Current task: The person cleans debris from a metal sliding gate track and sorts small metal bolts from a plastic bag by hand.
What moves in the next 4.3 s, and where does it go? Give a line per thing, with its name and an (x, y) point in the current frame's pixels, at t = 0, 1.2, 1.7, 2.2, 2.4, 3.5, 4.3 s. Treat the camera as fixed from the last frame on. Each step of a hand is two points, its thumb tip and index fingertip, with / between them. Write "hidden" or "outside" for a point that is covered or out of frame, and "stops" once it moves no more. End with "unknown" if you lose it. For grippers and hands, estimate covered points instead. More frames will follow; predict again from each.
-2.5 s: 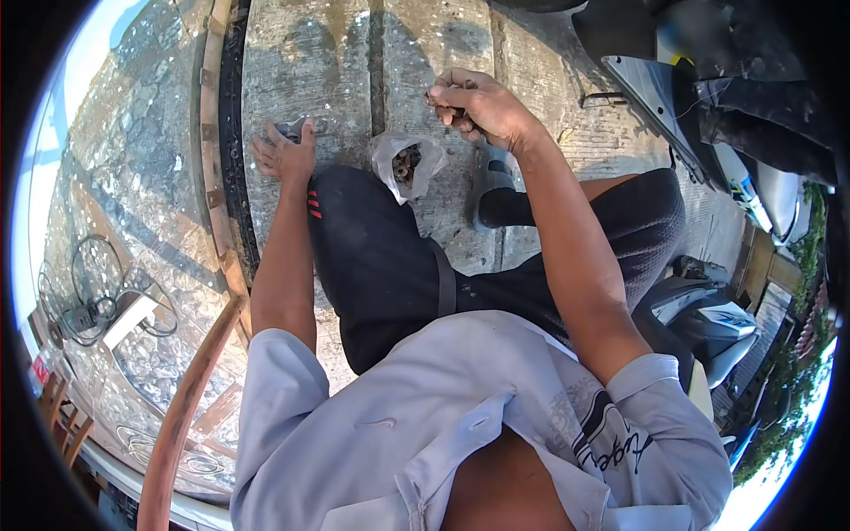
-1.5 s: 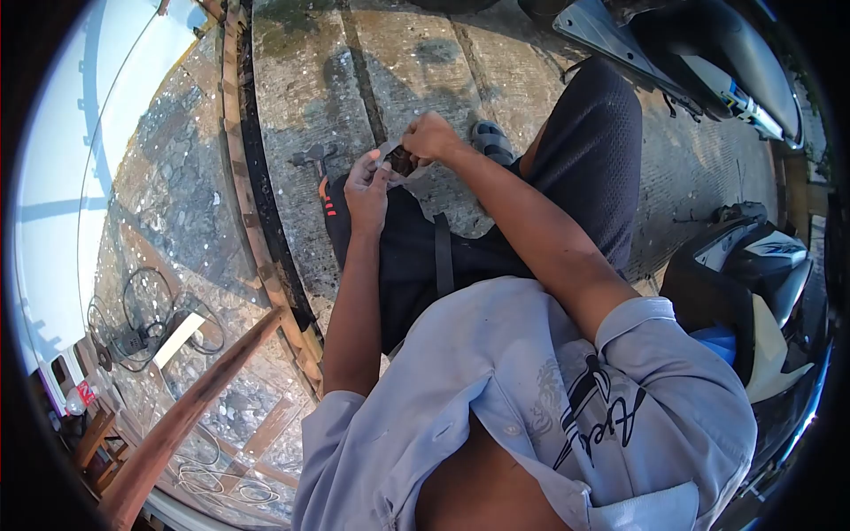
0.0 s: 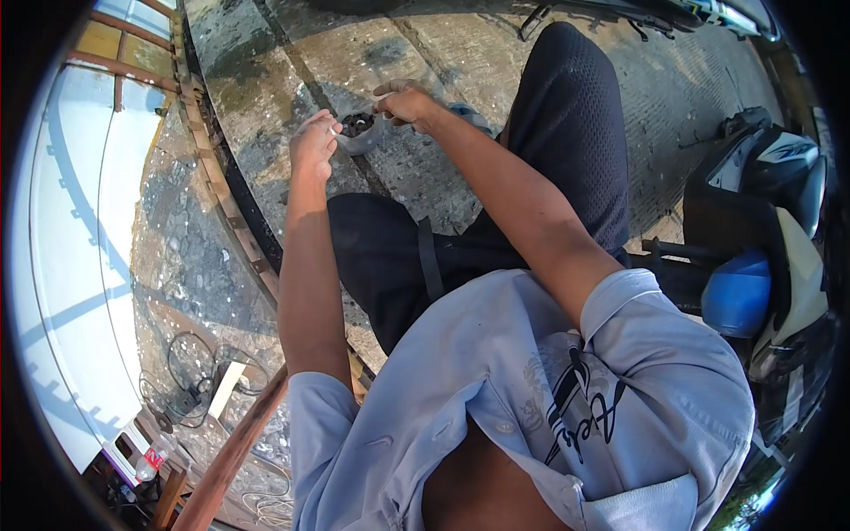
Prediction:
clear plastic bag of bolts: (359, 131) (368, 116) (368, 109) (368, 109) (368, 109) (350, 115) (233, 106)
left hand: (324, 111)/(325, 109) (346, 124)/(352, 123) (448, 428)/(454, 405) outside/(509, 518) (465, 440)/(484, 405) (250, 297)/(247, 313) (257, 284)/(246, 302)
right hand: (373, 102)/(374, 93) (367, 85)/(370, 75) (308, 122)/(301, 111) (331, 3)/outside (326, 6)/outside (350, 88)/(345, 88) (238, 73)/(237, 74)

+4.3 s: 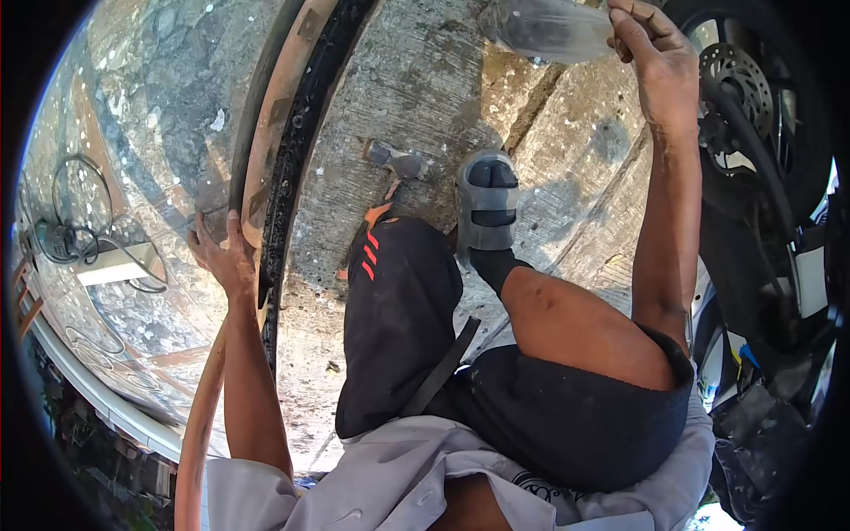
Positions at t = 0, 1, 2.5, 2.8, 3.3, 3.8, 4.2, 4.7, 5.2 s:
left hand: (234, 214)/(200, 210) (229, 213)/(177, 231) (232, 212)/(174, 227) (227, 208)/(171, 226) (231, 216)/(173, 230) (232, 215)/(186, 225) (234, 214)/(165, 226) (235, 210)/(181, 237) (235, 214)/(181, 224)
right hand: (616, 22)/(607, 9) (336, 211)/(319, 181) (284, 178)/(282, 161) (288, 168)/(282, 155) (296, 189)/(302, 161) (281, 191)/(290, 163) (368, 125)/(372, 111) (279, 199)/(290, 172) (351, 142)/(374, 121)

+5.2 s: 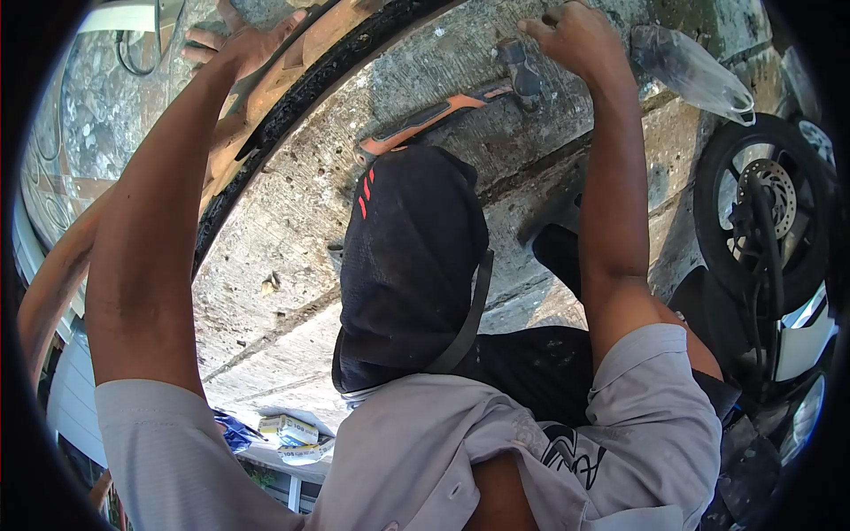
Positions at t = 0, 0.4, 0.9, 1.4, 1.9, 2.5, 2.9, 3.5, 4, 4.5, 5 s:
left hand: (299, 25)/(227, 8) (295, 21)/(214, 7) (297, 23)/(216, 3) (299, 20)/(215, 5) (293, 28)/(285, 17) (305, 17)/(220, 2) stops
right hand: (528, 17)/(552, 21) (369, 39)/(381, 28) (367, 36)/(384, 24) (447, 27)/(450, 12) (354, 44)/(388, 40) (519, 32)/(547, 20) (417, 8)/outside (408, 9)/(437, 14) (494, 3)/outside outside (523, 4)/(527, 2)

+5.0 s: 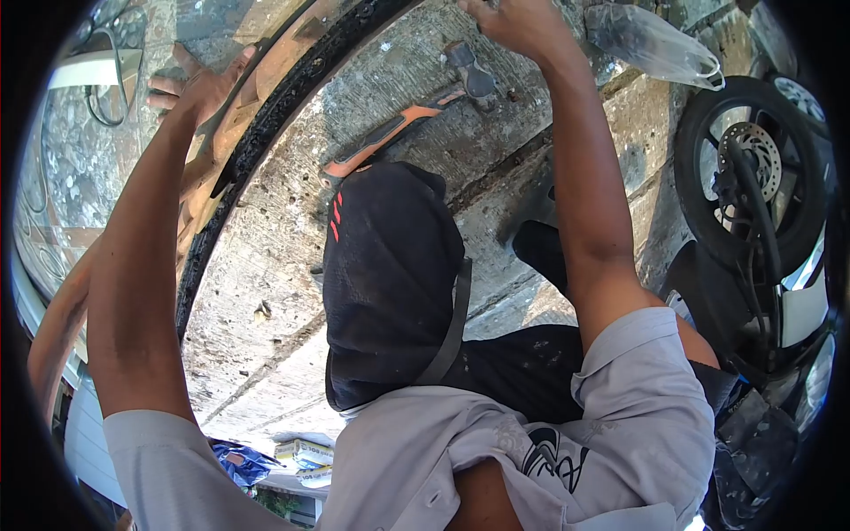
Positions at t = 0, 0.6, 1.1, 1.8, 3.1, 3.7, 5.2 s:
right hand: (460, 5)/(465, 2) (342, 33)/(363, 21) (429, 16)/(439, 12) (429, 14)/(461, 15) (353, 32)/(364, 32) (346, 34)/(360, 35) (390, 9)/(401, 5)

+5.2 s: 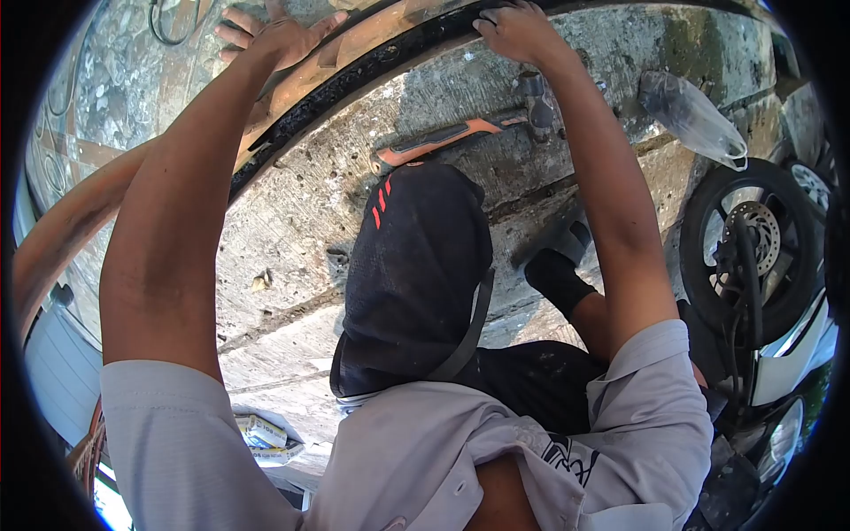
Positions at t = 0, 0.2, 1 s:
right hand: (481, 23)/(489, 22) (532, 11)/(540, 16) (504, 9)/(515, 5)

